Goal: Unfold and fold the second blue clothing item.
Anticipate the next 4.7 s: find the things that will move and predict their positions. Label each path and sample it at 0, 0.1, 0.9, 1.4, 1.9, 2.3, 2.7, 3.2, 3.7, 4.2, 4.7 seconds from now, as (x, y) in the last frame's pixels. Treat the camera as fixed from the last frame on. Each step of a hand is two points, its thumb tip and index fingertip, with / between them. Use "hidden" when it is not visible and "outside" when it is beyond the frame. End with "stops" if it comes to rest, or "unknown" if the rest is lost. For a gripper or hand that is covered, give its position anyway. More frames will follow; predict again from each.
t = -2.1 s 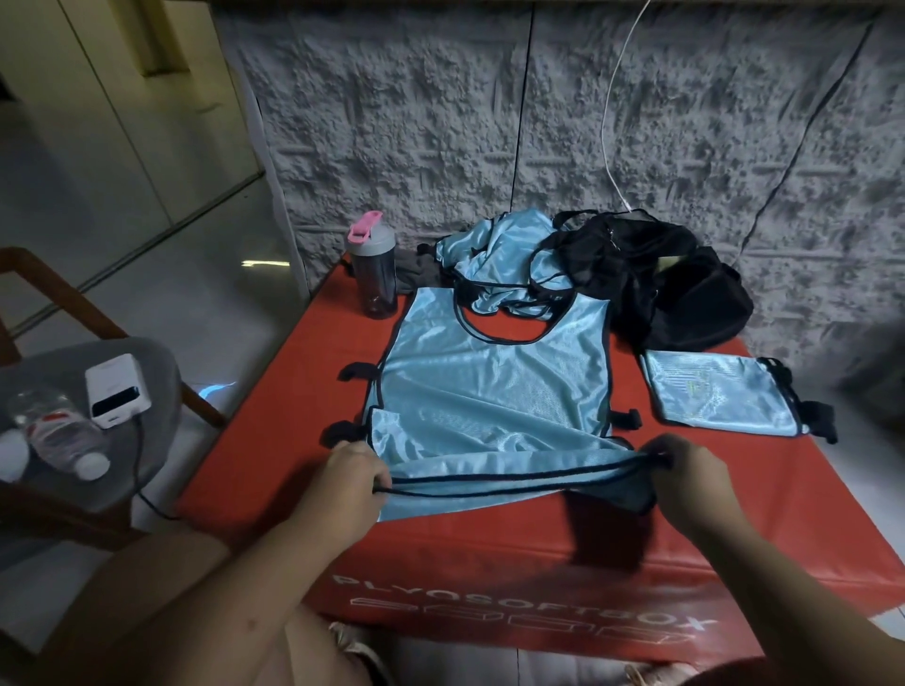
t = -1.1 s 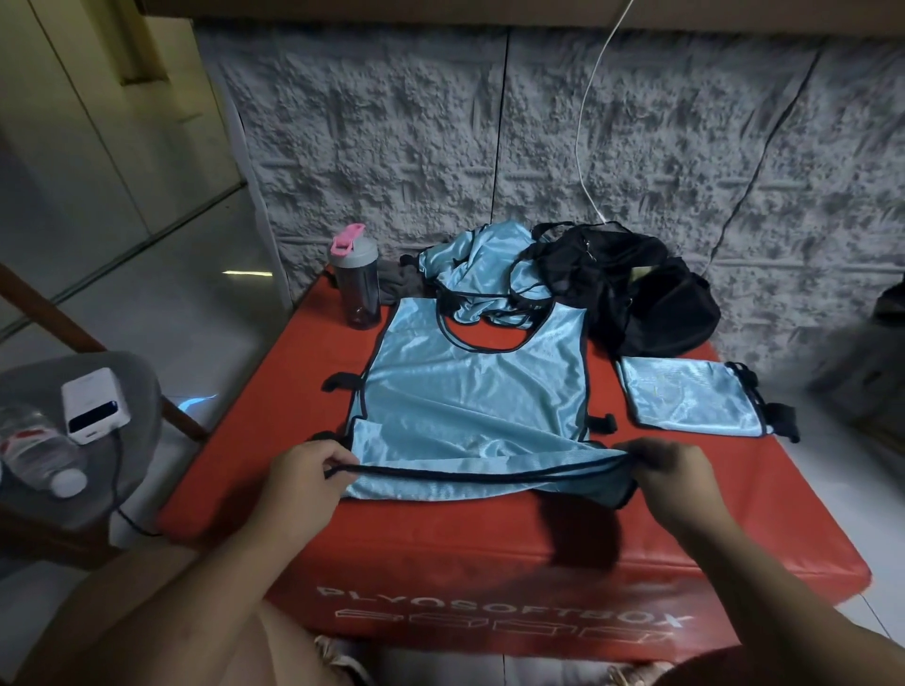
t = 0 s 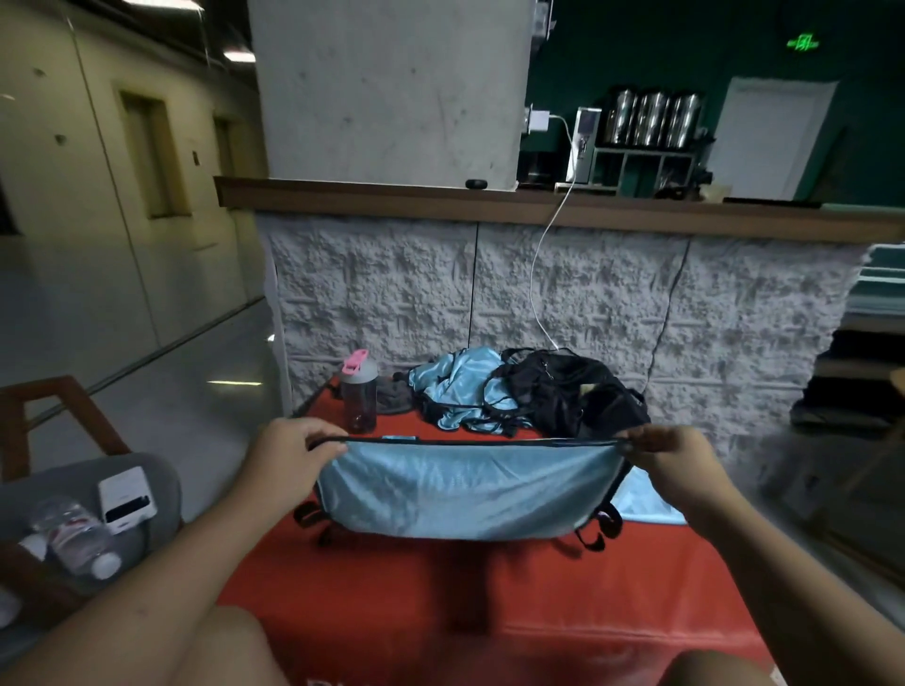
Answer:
light blue satin vest with black trim: (470, 488) (471, 486) (462, 553) (466, 537) (464, 536) (462, 545) (462, 535) (464, 530) (465, 541) (464, 525) (463, 529)
left hand: (342, 449)/(346, 438) (341, 433)/(345, 419) (350, 492)/(354, 489) (382, 468)/(377, 460) (395, 459)/(394, 455) (399, 457)/(395, 454) (422, 459)/(416, 455) (428, 472)/(414, 453) (424, 475)/(410, 453) (444, 496)/(434, 474) (408, 522)/(388, 501)
right hand: (624, 455)/(616, 446) (628, 435)/(621, 432) (601, 496)/(600, 497) (568, 482)/(562, 480) (553, 473)/(549, 470) (554, 471)/(552, 467) (518, 467)/(517, 455) (507, 477)/(528, 460) (519, 479)/(540, 463) (467, 509)/(473, 484) (532, 543)/(547, 515)

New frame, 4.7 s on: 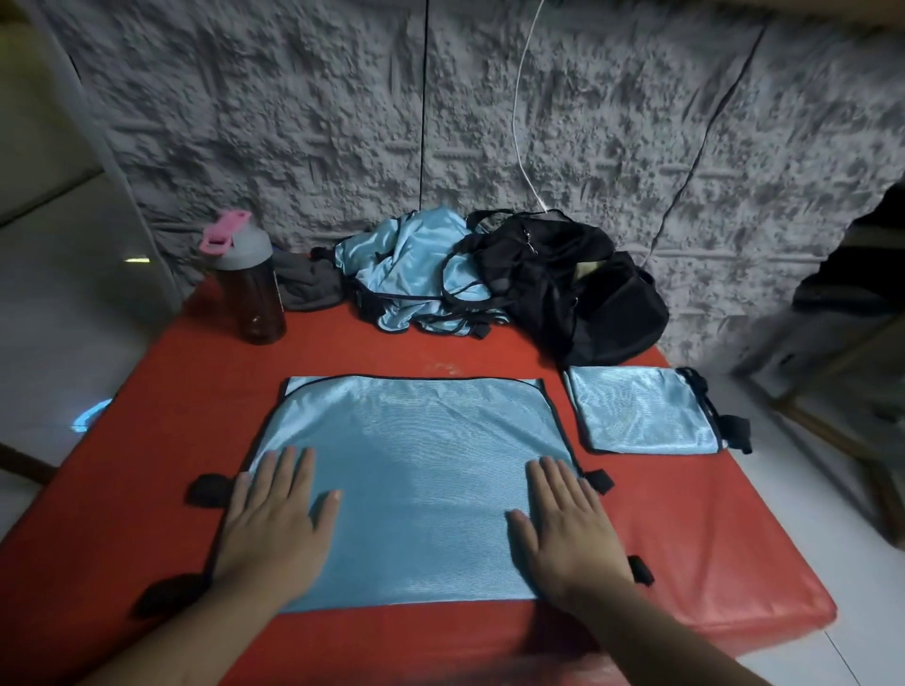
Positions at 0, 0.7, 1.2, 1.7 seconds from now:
left hand: (331, 490)/(303, 449) (284, 483)/(269, 440) (270, 528)/(272, 501) (327, 536)/(310, 496)
right hand: (518, 506)/(537, 456) (523, 498)/(532, 460) (300, 527)/(315, 474) (473, 494)/(500, 447)

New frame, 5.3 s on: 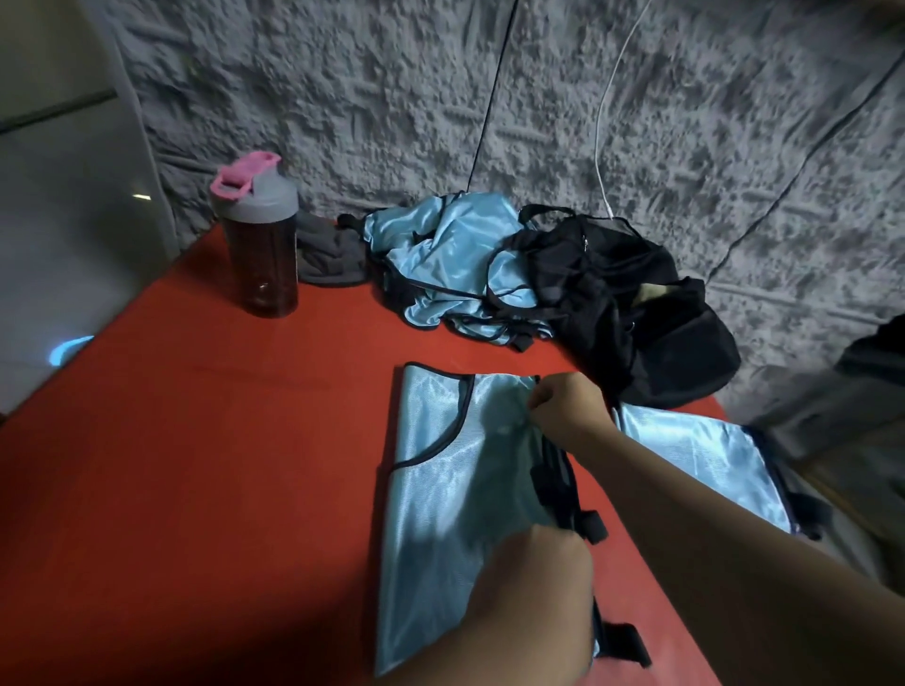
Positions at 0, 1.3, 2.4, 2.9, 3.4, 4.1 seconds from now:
light blue satin vest with black trim: (474, 509) (450, 519) (451, 519) (441, 520) (453, 505) (456, 515)
left hand: (583, 569)/(593, 566) (449, 520)/(426, 442) (455, 455)/(433, 391) (433, 412)/(406, 366) (412, 535)/(419, 474) (408, 546)/(394, 465)
right hand: (545, 412)/(529, 412) (504, 511)/(521, 458) (477, 441)/(491, 402) (463, 428)/(471, 390) (448, 515)/(455, 459) (512, 551)/(543, 483)

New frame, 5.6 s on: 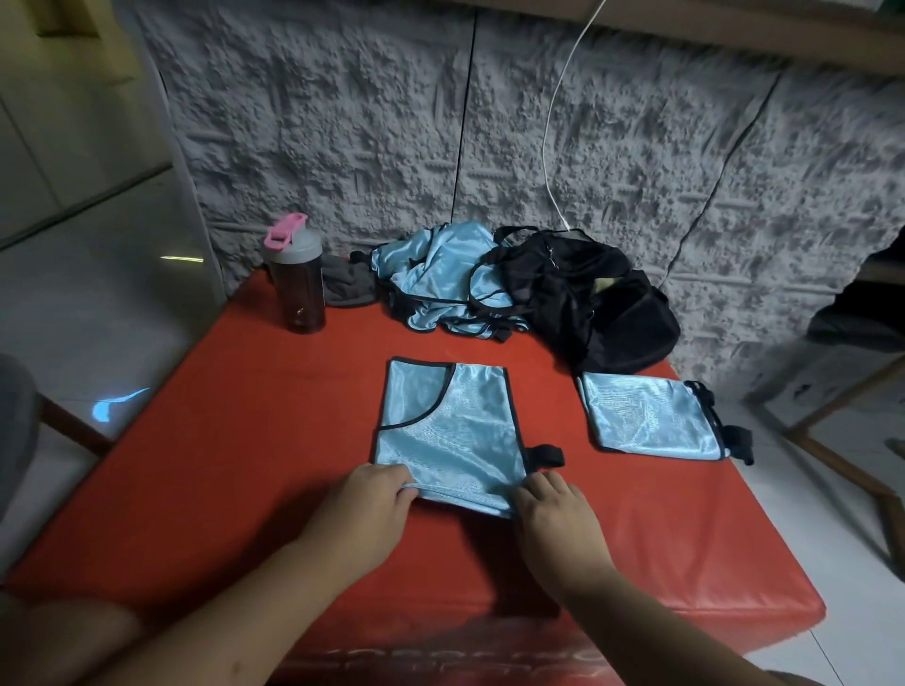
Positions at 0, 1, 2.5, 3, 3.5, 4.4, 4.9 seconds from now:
light blue satin vest with black trim: (452, 436) (442, 480) (449, 475) (439, 474) (435, 474) (442, 472) (542, 512)
left hand: (414, 487)/(404, 498) (383, 456)/(393, 440) (444, 475)/(440, 454) (401, 448)/(383, 409) (381, 449)/(366, 409) (368, 465)/(373, 446) (485, 519)/(483, 497)
right hand: (521, 530)/(509, 511) (508, 447)/(508, 424) (455, 465)/(466, 425) (457, 460)/(491, 415) (476, 449)/(530, 424) (498, 458)/(521, 477) (589, 490)/(620, 504)

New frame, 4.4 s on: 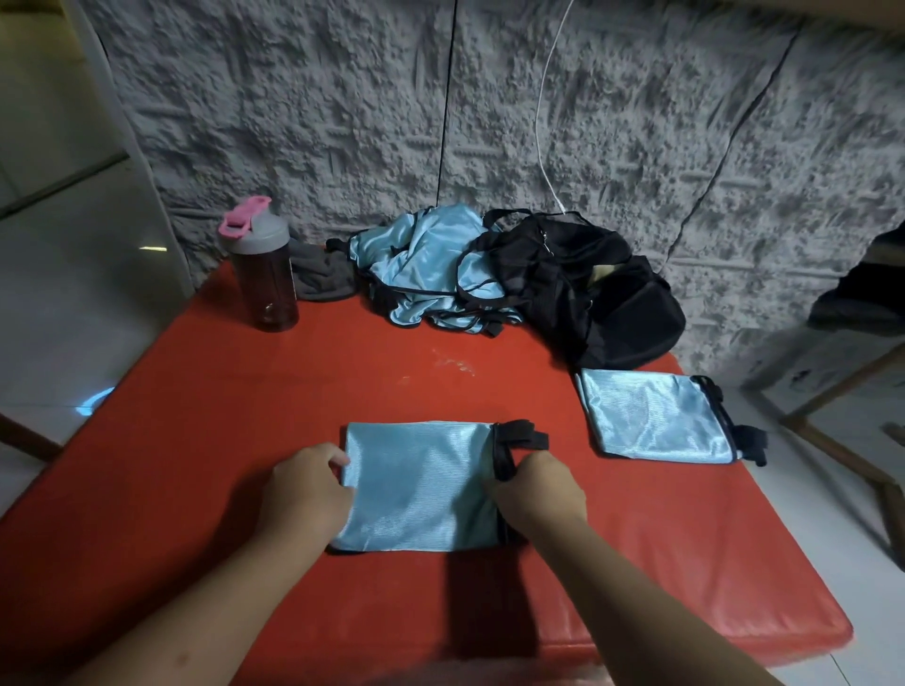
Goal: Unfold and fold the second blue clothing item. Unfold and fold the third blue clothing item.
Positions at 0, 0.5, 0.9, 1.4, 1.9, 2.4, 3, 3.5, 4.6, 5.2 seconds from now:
light blue satin vest with black trim: (427, 485) (529, 524) (667, 530) (661, 512) (709, 513) stops
light blue satin vest with black trim: (428, 266) (428, 266) (428, 266) (428, 266) (428, 266) (417, 264) (435, 339) (443, 399) (453, 485) (427, 492)
left hand: (342, 483)/(348, 460) (476, 541)/(473, 515) (622, 534)/(620, 521) (599, 515)/(601, 503) (427, 410)/(424, 388) (378, 334)/(373, 313) (380, 433)/(389, 391) (327, 454)/(318, 443) (435, 464)/(424, 435) (358, 412)/(347, 399)
right hand: (489, 470)/(515, 490) (590, 504)/(625, 516) (747, 522)/(789, 548) (750, 485)/(786, 499) (490, 410)/(501, 388) (412, 318)/(415, 305) (432, 457)/(425, 459) (502, 425)/(496, 415) (527, 417)/(519, 404) (497, 393)/(519, 359)

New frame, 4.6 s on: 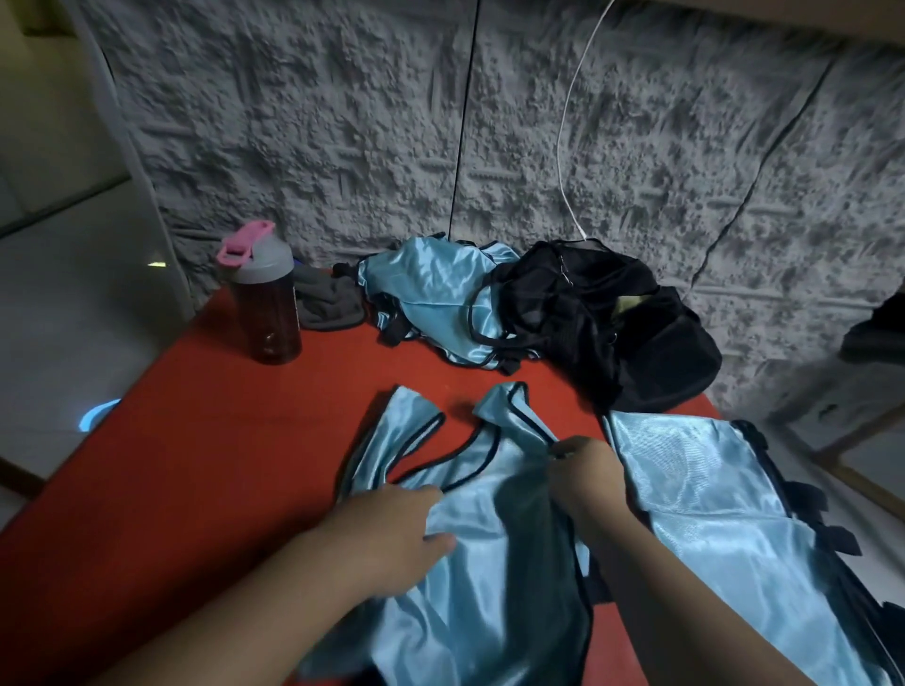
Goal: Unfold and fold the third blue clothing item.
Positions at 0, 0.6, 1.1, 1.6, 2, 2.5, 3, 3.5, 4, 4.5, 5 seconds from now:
light blue satin vest with black trim: (474, 552) (443, 557) (441, 556) (440, 547) (440, 541) (436, 536) (434, 531) (430, 526) (432, 515) stops
left hand: (454, 532)/(441, 492) (366, 461)/(354, 444) (340, 472)/(319, 459) (328, 441)/(315, 455) (325, 451)/(319, 454) (296, 454)/(302, 461) (313, 437)/(297, 404) (371, 446)/(356, 405) (417, 420)/(425, 400) (416, 438)/(414, 443) (409, 423)/(405, 429)
right hand: (556, 469)/(545, 452) (521, 439)/(544, 400) (526, 456)/(552, 462) (522, 429)/(540, 458) (546, 445)/(550, 452) (525, 447)/(546, 449) (544, 428)/(557, 407) (495, 433)/(516, 419) (512, 424)/(503, 419) (513, 426)/(502, 419) (512, 414)/(505, 407)

